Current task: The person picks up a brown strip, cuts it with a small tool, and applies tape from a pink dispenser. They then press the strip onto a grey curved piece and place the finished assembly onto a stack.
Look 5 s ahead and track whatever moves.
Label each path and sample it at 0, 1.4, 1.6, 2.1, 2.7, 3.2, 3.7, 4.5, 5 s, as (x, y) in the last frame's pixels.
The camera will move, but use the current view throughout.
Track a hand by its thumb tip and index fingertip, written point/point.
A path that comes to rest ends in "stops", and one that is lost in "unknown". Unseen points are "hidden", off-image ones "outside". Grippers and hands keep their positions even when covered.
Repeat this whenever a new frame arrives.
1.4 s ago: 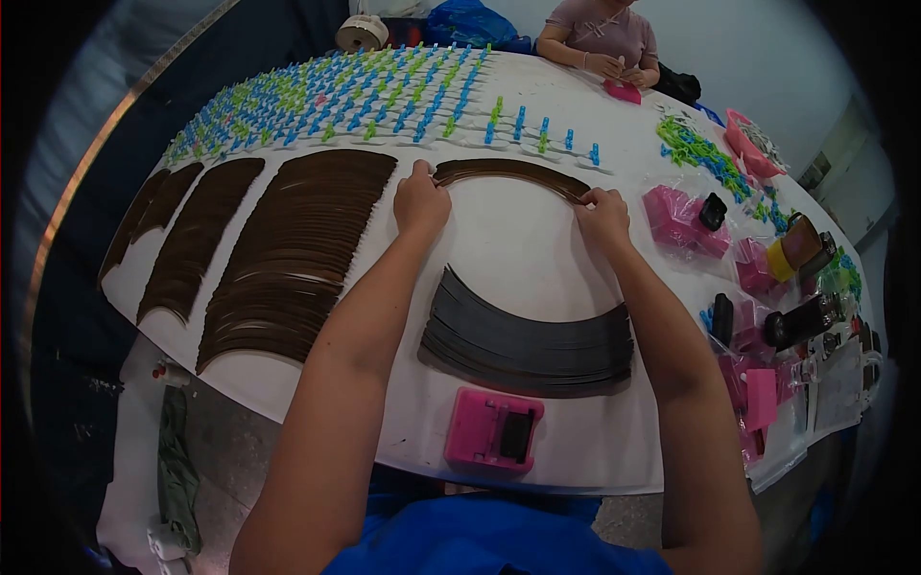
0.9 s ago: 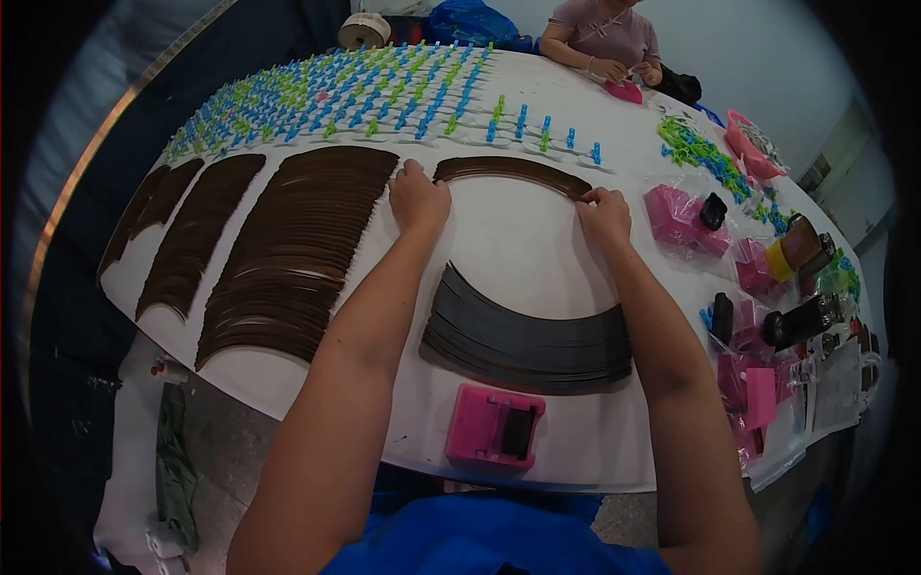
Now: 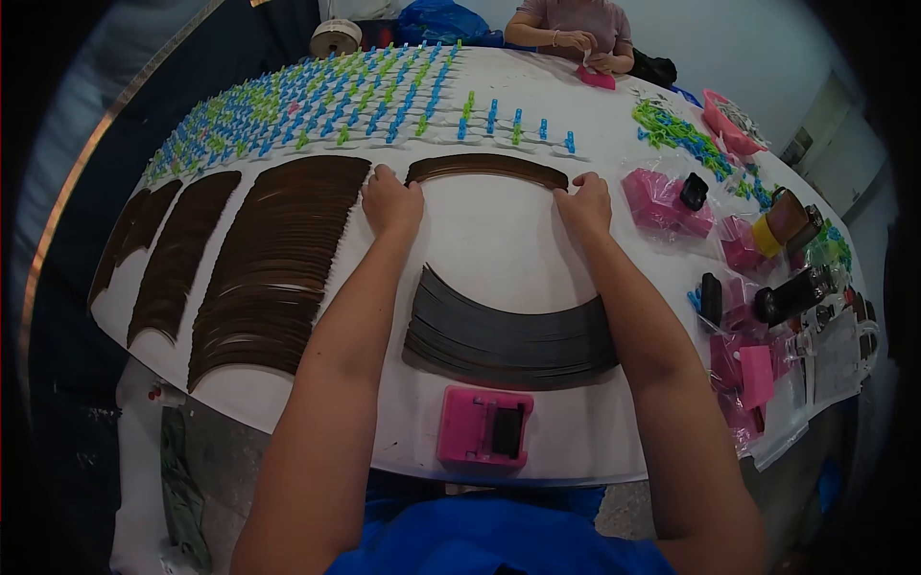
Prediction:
thin curved brown strip: hidden hidden (513, 389) (506, 383) (386, 402) (383, 339) (408, 311) (369, 395) (373, 401)
left hand: (410, 184)/(389, 175) (411, 186)/(388, 178) (410, 191)/(388, 179) (422, 278)/(405, 277) (511, 427)/(514, 419) (468, 426)/(473, 424) (463, 425)/(463, 425) (462, 429)/(474, 429) (469, 430)/(482, 428)
right hand: (560, 193)/(578, 184) (623, 323)/(623, 346) (594, 382)/(607, 381) (592, 383)/(598, 382) (559, 424)/(573, 424) (521, 427)/(519, 419) (507, 427)/(503, 414) (540, 429)/(524, 425) (549, 428)/(528, 426)

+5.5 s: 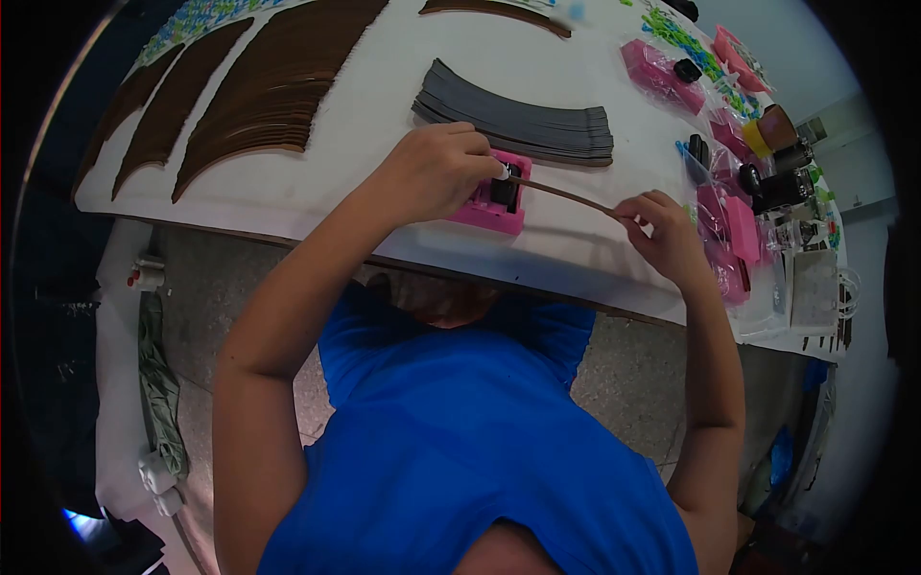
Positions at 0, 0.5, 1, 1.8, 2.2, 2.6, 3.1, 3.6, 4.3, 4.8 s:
thin curved brown strip: (524, 183) (558, 190) (642, 159) (560, 159) (535, 126) (552, 100) (514, 20) (498, 10) stops
left hand: (475, 175)/(492, 172) (478, 173)/(497, 171) (521, 174)/(535, 165) (425, 158)/(436, 139) (345, 180)/(357, 158) (328, 171)/(335, 152) (393, 41)/(398, 28) (461, 23)/(464, 21) (486, 46)/(480, 33) (492, 40)/(482, 26)
right hand: (629, 222)/(622, 215) (672, 241)/(668, 230) (755, 183)/(753, 161) (701, 202)/(695, 197) (700, 249)/(707, 202) (682, 196)/(690, 179) (641, 77)/(642, 73) (574, 22)/(578, 23) (560, 53)/(573, 43) (536, 56)/(557, 45)

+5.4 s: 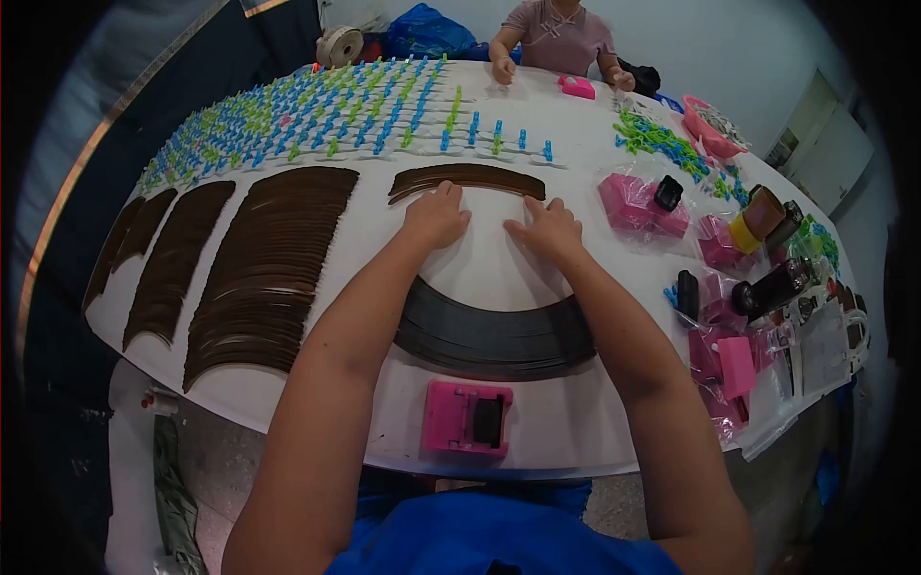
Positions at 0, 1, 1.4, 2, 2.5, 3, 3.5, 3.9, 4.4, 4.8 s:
thin curved brown strip: hidden hidden hidden (482, 378) (491, 377) (386, 379) (373, 328) (391, 303) (358, 335) (361, 388)
left hand: (466, 214)/(453, 198) (437, 223)/(416, 204) (437, 223)/(414, 201) (417, 240)/(404, 226) (394, 364)/(387, 360) (495, 408)/(488, 405) (456, 410)/(461, 406) (440, 407)/(444, 410) (426, 405)/(434, 406) (446, 422)/(458, 419)
right hand: (509, 225)/(530, 202) (509, 226)/(530, 199) (511, 229)/(531, 202) (556, 383)/(563, 365) (569, 375)/(571, 376) (544, 400)/(554, 398) (513, 417)/(512, 408) (486, 418)/(481, 407) (497, 415)/(490, 405) (527, 418)/(510, 414)

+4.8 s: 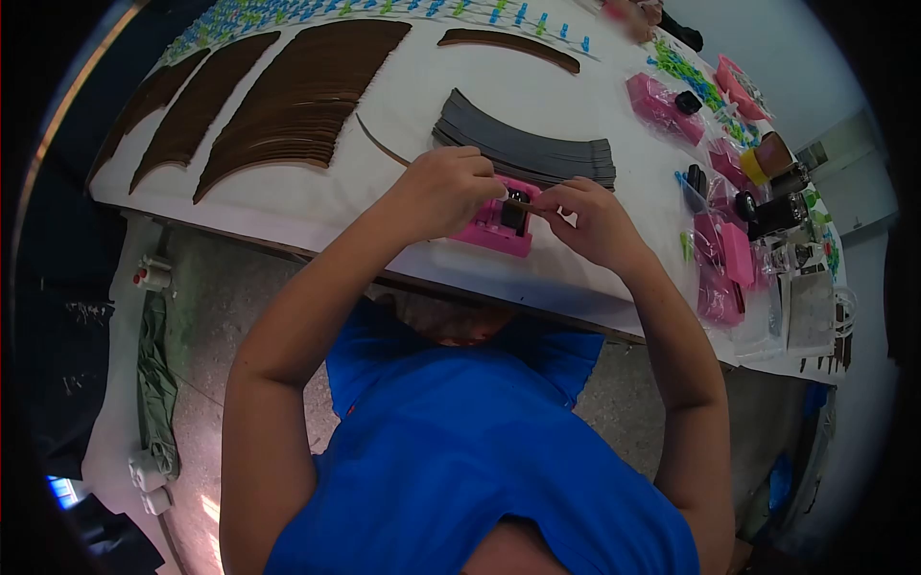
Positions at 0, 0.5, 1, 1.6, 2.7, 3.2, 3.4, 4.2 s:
thin curved brown strip: (400, 160) (402, 166) (553, 214) (612, 214) (583, 129) (539, 63) (527, 48) (509, 56)
left hand: (479, 198)/(492, 195) (484, 199)/(497, 196) (492, 199)/(508, 198) (513, 201)/(524, 199) (453, 131)/(460, 119) (429, 67)/(436, 55) (443, 60)/(445, 50) (493, 76)/(493, 72)
right hand: (554, 214)/(540, 203) (569, 221)/(560, 213) (667, 264)/(664, 255) (703, 247)/(702, 234) (719, 219)/(707, 200) (650, 120)/(651, 114) (621, 84)/(622, 82) (573, 87)/(588, 79)

